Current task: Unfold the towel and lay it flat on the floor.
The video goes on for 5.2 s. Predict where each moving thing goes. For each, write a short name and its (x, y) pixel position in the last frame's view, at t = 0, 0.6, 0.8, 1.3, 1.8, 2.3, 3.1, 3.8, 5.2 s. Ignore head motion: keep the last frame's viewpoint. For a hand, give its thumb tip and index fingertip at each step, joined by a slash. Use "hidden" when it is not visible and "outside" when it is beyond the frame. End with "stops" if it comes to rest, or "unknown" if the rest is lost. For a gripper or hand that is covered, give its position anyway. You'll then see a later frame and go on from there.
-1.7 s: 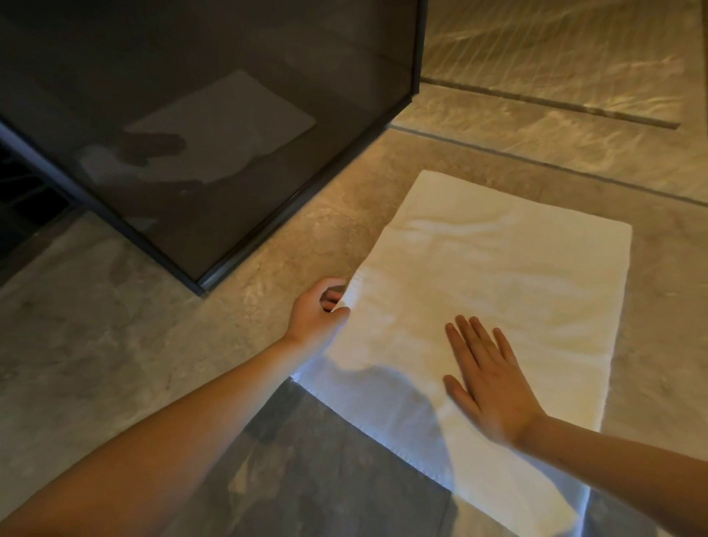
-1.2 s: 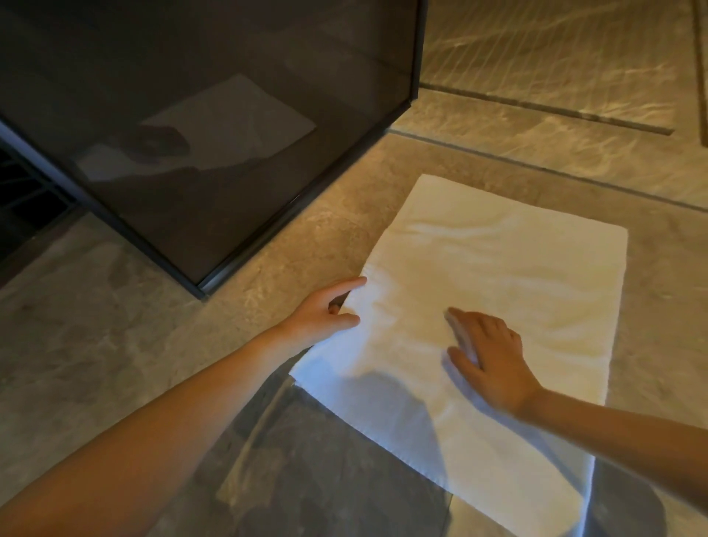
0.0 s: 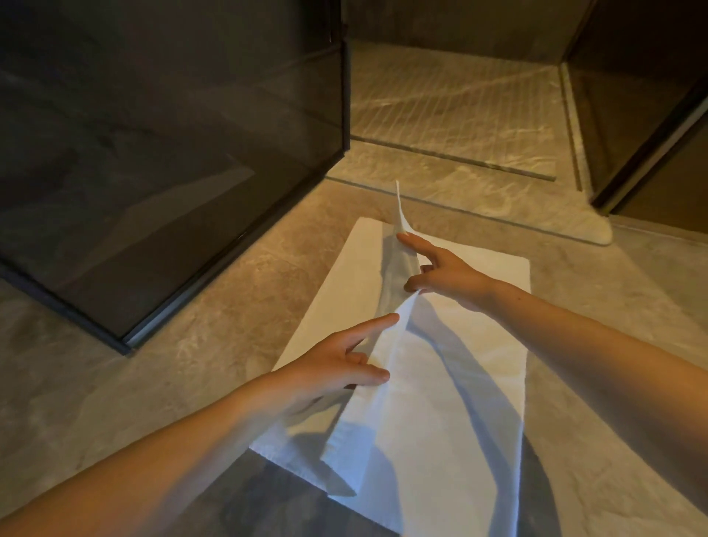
white towel: (426, 371) (415, 360) (428, 354) (463, 369) (488, 373) (487, 371) (479, 368) (487, 375) (498, 378)
left hand: (388, 374)/(398, 317) (542, 409)/(567, 350) (622, 438)/(653, 381) outside outside outside (678, 459)/(695, 427) (637, 479)/(655, 444) (524, 422)/(537, 385)
right hand: (406, 286)/(397, 236) (567, 317)/(557, 251) (638, 345)/(634, 276) outside outside outside outside outside (670, 517)/(700, 480)

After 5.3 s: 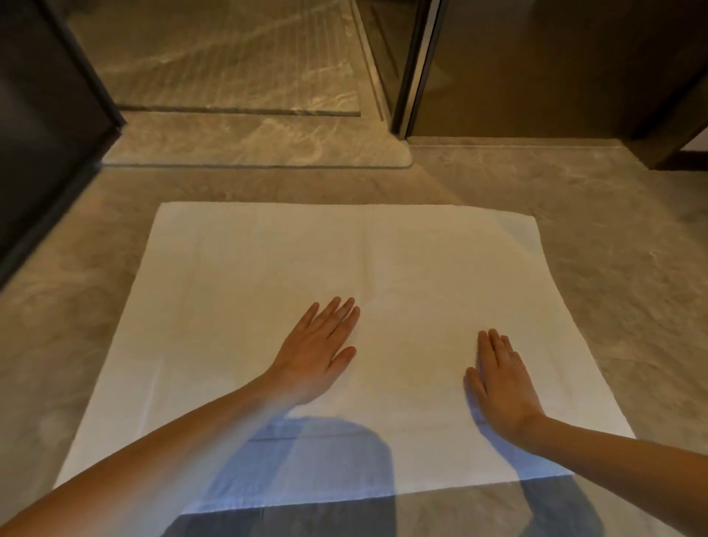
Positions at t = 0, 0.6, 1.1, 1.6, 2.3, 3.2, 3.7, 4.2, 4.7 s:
left hand: (352, 344)/(355, 305) (202, 287)/(190, 255) (193, 310)/(186, 276) (125, 350)/(114, 315) (123, 271)/(110, 241) (119, 265)/(108, 237) (108, 264)/(86, 237) (97, 264)/(79, 238) (165, 319)/(158, 283)
right hand: (471, 364)/(486, 330) (254, 274)/(256, 237) (231, 299)/(233, 266) (168, 332)/(168, 295) (121, 258)/(126, 226) (134, 264)/(147, 233) (188, 252)/(192, 225) (264, 247)/(275, 222) (146, 309)/(154, 278)

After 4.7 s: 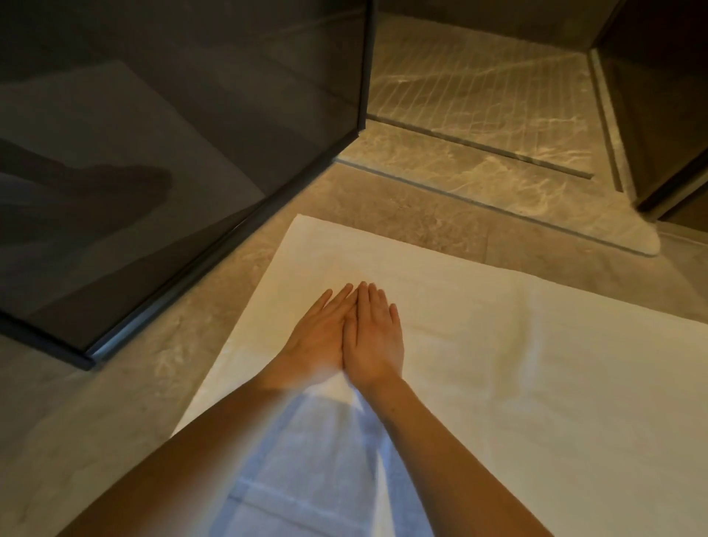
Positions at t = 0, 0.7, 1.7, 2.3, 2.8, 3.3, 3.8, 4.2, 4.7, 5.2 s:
left hand: (362, 328)/(368, 289) (304, 324)/(301, 287) (261, 396)/(261, 349) (312, 496)/(322, 435) (273, 482)/(271, 417) (255, 466)/(257, 401) (464, 363)/(472, 314) (493, 312)/(497, 281) stops
right hand: (354, 312)/(365, 283) (466, 350)/(484, 320) (454, 431)/(470, 389) (302, 488)/(325, 422) (410, 526)/(434, 463) (394, 504)/(422, 452) (520, 374)/(540, 340) (545, 335)/(555, 303) (488, 282)/(492, 264) (523, 304)/(528, 279)

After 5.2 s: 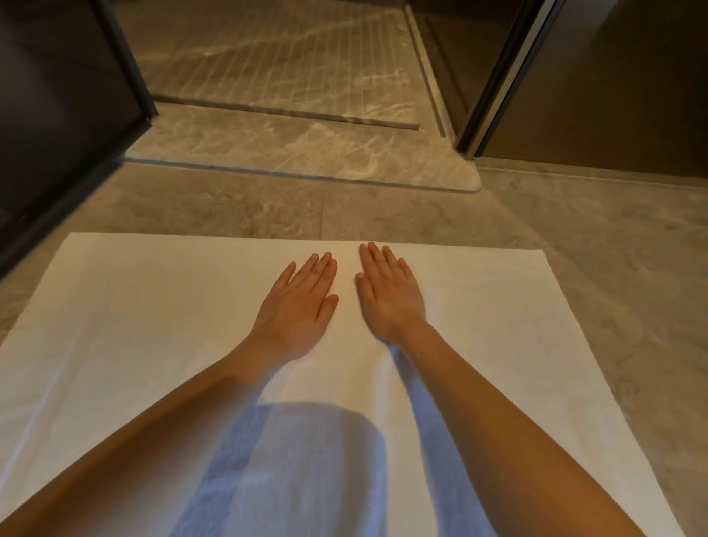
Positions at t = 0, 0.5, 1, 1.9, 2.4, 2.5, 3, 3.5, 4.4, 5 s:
left hand: (331, 292)/(331, 256) (331, 292)/(331, 256) (327, 337)/(326, 293) (308, 362)/(306, 315) (309, 396)/(306, 343) (304, 443)/(306, 382) (282, 466)/(287, 404) (284, 470)/(287, 404) (441, 519)/(430, 453) (436, 520)/(440, 454)
right hand: (363, 274)/(365, 245) (473, 279)/(478, 254) (380, 300)/(380, 275) (464, 343)/(468, 309) (457, 365)/(463, 330) (389, 412)/(395, 361) (325, 460)/(332, 401) (511, 458)/(517, 406) (512, 489)/(517, 434) (543, 448)/(551, 402)

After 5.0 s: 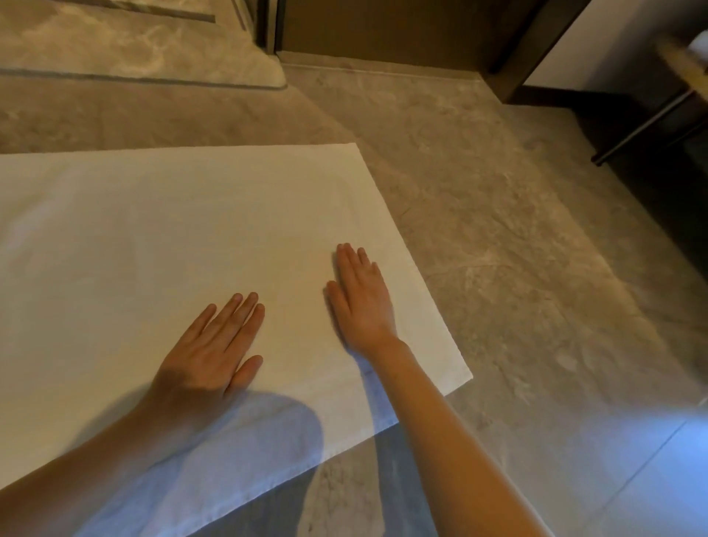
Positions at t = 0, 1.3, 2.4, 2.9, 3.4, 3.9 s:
left hand: (257, 352)/(258, 307) (99, 280)/(91, 237) (15, 218)/(2, 174) outside outside outside
right hand: (336, 281)/(344, 250) (104, 239)/(111, 200) (103, 239)/(116, 199) (102, 242)/(118, 199) stops

